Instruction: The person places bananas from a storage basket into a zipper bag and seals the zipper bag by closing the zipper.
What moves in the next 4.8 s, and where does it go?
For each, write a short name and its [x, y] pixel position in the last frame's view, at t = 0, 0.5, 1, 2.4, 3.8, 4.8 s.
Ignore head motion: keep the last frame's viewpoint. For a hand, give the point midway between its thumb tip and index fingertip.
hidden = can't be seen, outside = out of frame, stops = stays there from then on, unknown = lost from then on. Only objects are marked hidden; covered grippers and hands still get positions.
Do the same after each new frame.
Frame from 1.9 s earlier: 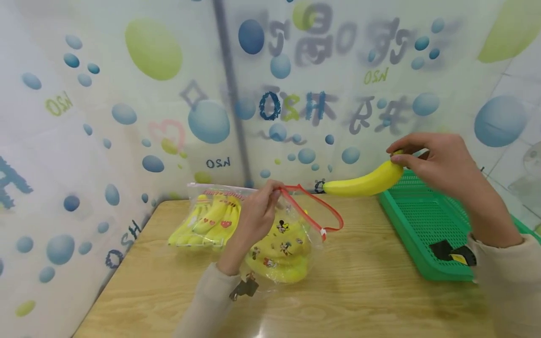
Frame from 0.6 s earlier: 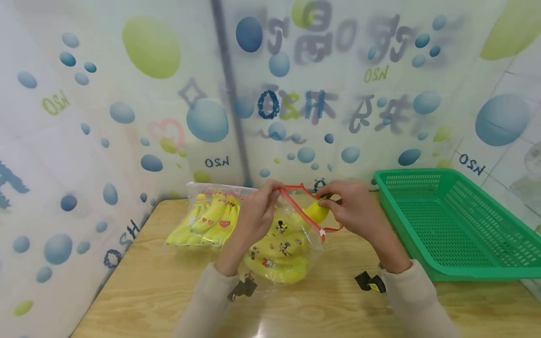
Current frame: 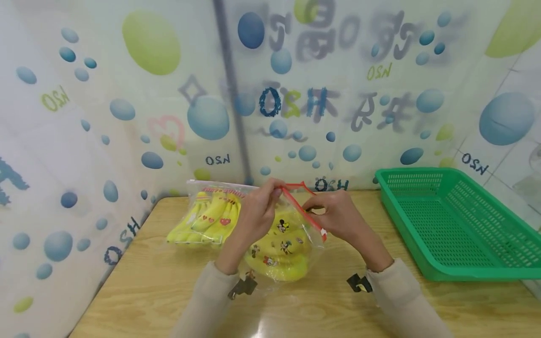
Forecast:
Mickey Mouse zipper bag with red zipper: [283, 238] [285, 239] [285, 239] [304, 226] [314, 241] [314, 239]
left hand: [279, 189] [282, 191] [281, 190] [283, 194] [338, 196] [324, 199]
right hand: [298, 213] [304, 222] [310, 213] [335, 180] [345, 191] [355, 198]

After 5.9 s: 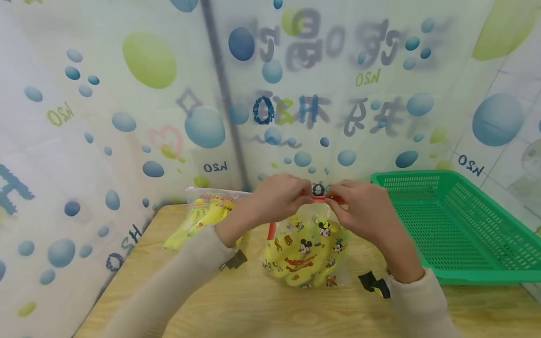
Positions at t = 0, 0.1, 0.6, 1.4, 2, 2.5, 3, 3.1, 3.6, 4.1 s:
Mickey Mouse zipper bag with red zipper: [306, 243] [306, 244] [306, 245] [304, 246] [309, 247] [310, 248] [311, 247] [312, 247] [314, 247] [317, 247]
left hand: [306, 202] [307, 202] [305, 203] [298, 204] [295, 201] [297, 201] [293, 200] [292, 200] [289, 201] [283, 198]
right hand: [322, 202] [315, 203] [309, 205] [311, 204] [316, 203] [300, 206] [305, 204] [306, 204] [310, 202] [315, 202]

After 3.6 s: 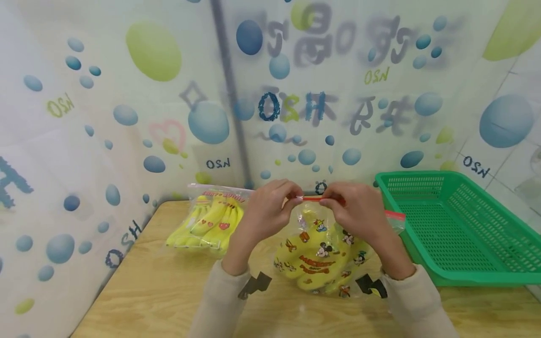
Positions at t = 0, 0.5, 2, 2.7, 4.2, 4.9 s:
Mickey Mouse zipper bag with red zipper: [322, 247] [326, 246] [327, 246] [325, 246] [317, 241] [312, 230]
left hand: [297, 200] [291, 196] [283, 197] [297, 237] [288, 229] [283, 227]
right hand: [319, 201] [324, 201] [321, 200] [314, 204] [355, 246] [337, 234]

